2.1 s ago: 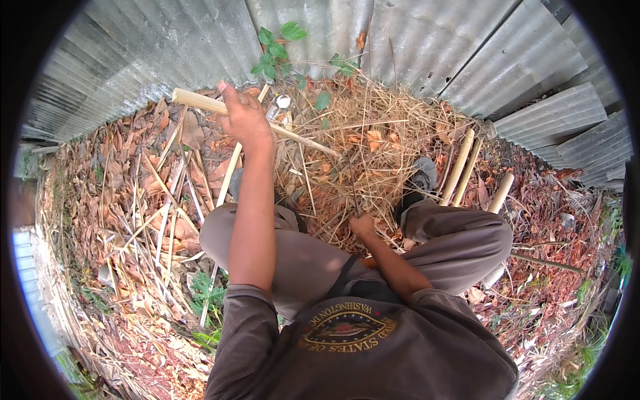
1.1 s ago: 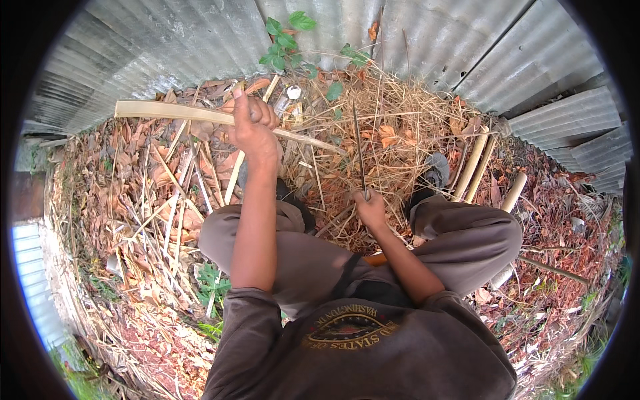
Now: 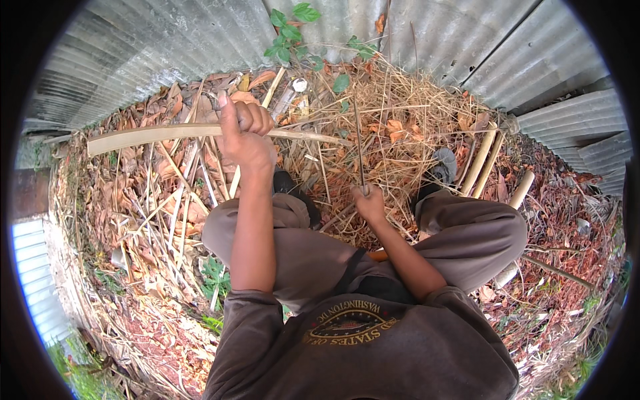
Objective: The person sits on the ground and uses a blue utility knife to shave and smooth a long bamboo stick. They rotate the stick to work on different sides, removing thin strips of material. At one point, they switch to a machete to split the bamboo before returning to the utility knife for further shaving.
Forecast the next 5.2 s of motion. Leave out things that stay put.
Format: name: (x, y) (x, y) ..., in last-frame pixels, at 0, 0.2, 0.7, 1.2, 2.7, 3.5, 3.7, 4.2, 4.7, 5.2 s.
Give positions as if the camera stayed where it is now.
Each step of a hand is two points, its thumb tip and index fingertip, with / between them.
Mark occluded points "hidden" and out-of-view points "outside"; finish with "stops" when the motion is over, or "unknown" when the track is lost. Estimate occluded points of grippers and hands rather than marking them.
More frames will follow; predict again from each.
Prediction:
long split bamboo strip: (245, 131) (246, 132) (244, 136) (258, 129) (256, 136) (250, 139) (248, 151) (246, 155) (239, 153) (225, 143)
dark-bladed machete: (360, 152) (358, 162) (346, 164) (319, 157) (304, 163) (321, 173) (301, 173) (322, 175) (349, 174) (359, 178)
left hand: (219, 98)/(239, 132) (217, 101)/(239, 137) (217, 103)/(239, 138) (234, 98)/(253, 127) (219, 113)/(238, 135) (176, 140)/(216, 134) (168, 172)/(213, 150) (165, 176)/(205, 159) (158, 174)/(198, 156) (126, 183)/(171, 153)
right hand: (353, 187)/(358, 197) (351, 189)/(355, 199) (344, 193)/(351, 201) (323, 196)/(327, 200) (321, 195)/(332, 194) (329, 204)/(332, 196) (318, 207)/(324, 198) (330, 200)/(338, 200) (342, 200)/(351, 204) (356, 196)/(359, 200)

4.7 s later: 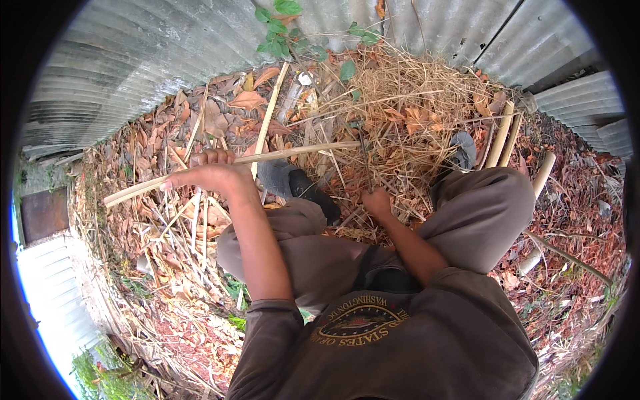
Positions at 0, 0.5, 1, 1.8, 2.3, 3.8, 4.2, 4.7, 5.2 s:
long split bamboo strip: (247, 160) (229, 153) (257, 123) (245, 74) (193, 107) (269, 91) (301, 91) (322, 84) (418, 92)
dark-bladed machete: (366, 165) (377, 170) (535, 208) (493, 276) (479, 293) stops
blue utility knife: hidden hidden hidden (426, 278) hidden hidden (566, 189) (481, 90) (528, 80)
left hand: (168, 191)/(206, 167) (136, 206)/(177, 170) (146, 229)/(163, 195) (54, 326)/(55, 276) unknown
right hand: (361, 193)/(370, 196) (375, 189)/(378, 192) (502, 253)/(503, 254) (453, 308)/(453, 312) (444, 276)/(452, 272) (449, 278)/(451, 272) (558, 192)/(564, 168) (463, 34)/(456, 47) (475, 35)/(468, 38)

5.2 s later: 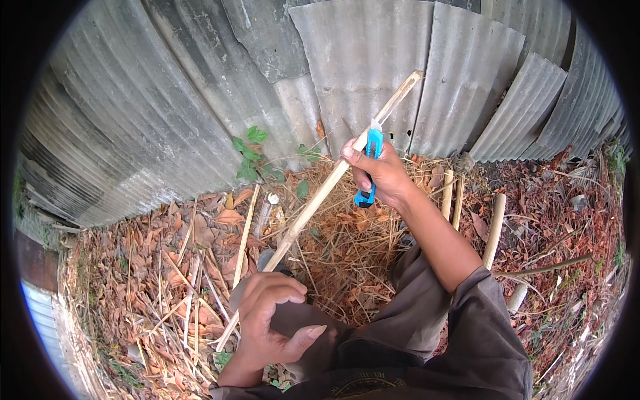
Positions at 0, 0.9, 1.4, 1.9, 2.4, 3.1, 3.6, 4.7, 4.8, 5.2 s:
long split bamboo strip: (315, 203) (304, 210) (303, 211) (307, 211) (310, 222) (308, 232) (313, 233) (327, 264) (328, 270) (312, 283)
blue utility knife: (371, 165) (343, 168) (323, 196) (322, 196) (325, 209) (323, 222) (339, 179) (382, 148) (380, 150) (376, 157)
left hand: (325, 319)/(301, 290) (311, 204)/(322, 198) (312, 207)/(319, 207) (315, 212)/(320, 208) (317, 231)/(317, 217) (315, 243)/(316, 229) (321, 244)/(327, 230) (328, 293)/(338, 287) (329, 300)/(340, 293) (313, 317)/(325, 309)
right hand: (343, 149)/(346, 150) (337, 173)/(345, 175) (318, 209)/(346, 198) (317, 213)/(346, 195) (317, 222)/(347, 209) (317, 233)/(343, 220) (330, 191)/(358, 188) (371, 149)/(392, 151) (370, 152)/(390, 152) (430, 124)/(439, 141)

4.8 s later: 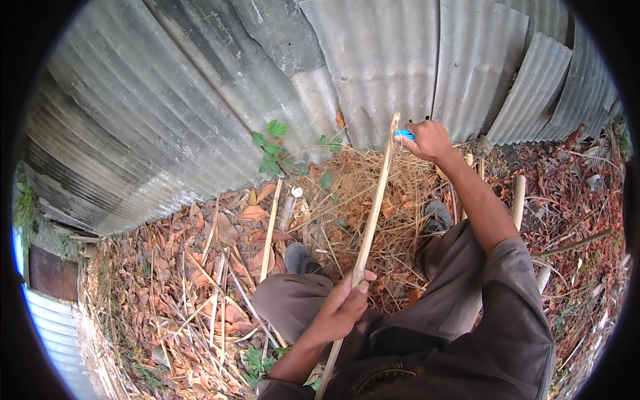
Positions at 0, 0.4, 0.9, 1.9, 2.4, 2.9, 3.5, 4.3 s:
long split bamboo strip: (364, 255) (349, 269) (331, 230) (347, 203) (347, 212) (351, 236) (344, 273) (334, 208)
blue utility knife: (406, 135) (404, 141) (399, 152) (369, 174) (379, 142) (393, 140) (440, 127) (367, 175)
left hand: (366, 286)/(376, 278) (351, 304)/(362, 296) (337, 246)/(348, 239) (357, 201)/(360, 194) (358, 221)/(357, 214) (357, 256)/(358, 244) (350, 310)/(356, 299) (340, 201)/(347, 195)
right hand: (395, 139)/(414, 138) (450, 109)/(459, 126) (386, 156)/(408, 160) (356, 190)/(381, 172) (365, 150)/(391, 146) (379, 147)/(401, 141) (429, 122)/(446, 140) (353, 187)/(373, 178)

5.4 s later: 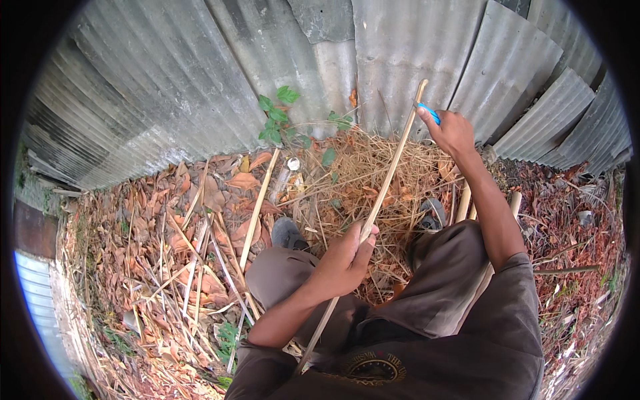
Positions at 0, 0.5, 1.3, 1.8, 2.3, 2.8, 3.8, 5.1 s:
long split bamboo strip: (371, 220) (356, 207) (365, 210) (399, 259) (343, 196) (354, 197) (349, 209) (379, 232)
blue utility knife: (430, 113) (380, 197) (402, 154) (420, 143) (436, 133) (381, 183) (376, 188) (434, 118)
left hand: (367, 235)/(371, 226) (361, 221)/(367, 215) (365, 236)/(371, 228) (372, 299)/(380, 288) (347, 203)/(364, 208) (371, 204)/(369, 204) (371, 231)/(360, 226) (392, 252)/(383, 250)
right hand: (411, 119)/(432, 139) (366, 216)/(394, 194) (391, 154)/(415, 154) (471, 117)/(476, 142) (424, 143)/(446, 146) (366, 197)/(391, 187) (363, 195)/(393, 186) (421, 114)/(439, 129)

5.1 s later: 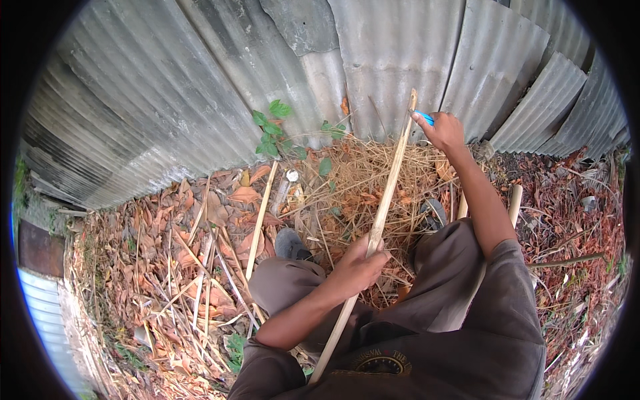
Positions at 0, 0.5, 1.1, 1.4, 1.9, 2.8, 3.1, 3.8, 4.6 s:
long split bamboo strip: (375, 236) (363, 220) (342, 219) (337, 223) (344, 226) (346, 229) (355, 237) (349, 229) (355, 234)
blue utility knife: (425, 119) (437, 136) (370, 200) (364, 186) (369, 189) (370, 217) (374, 201) (373, 216) (387, 165)
left hand: (389, 255)/(380, 254) (374, 226)/(375, 230) (361, 236)/(352, 231) (357, 251)/(349, 237) (362, 258)/(354, 242) (364, 252)/(356, 239) (372, 260)/(366, 249) (366, 248)/(360, 240) (368, 256)/(363, 250)
right hand: (411, 116)/(431, 130) (422, 137)/(438, 151) (358, 210)/(390, 200) (356, 191)/(388, 181) (359, 197)/(389, 185) (359, 221)/(390, 210) (361, 209)/(393, 204) (361, 228)/(392, 215) (371, 173)/(398, 173)

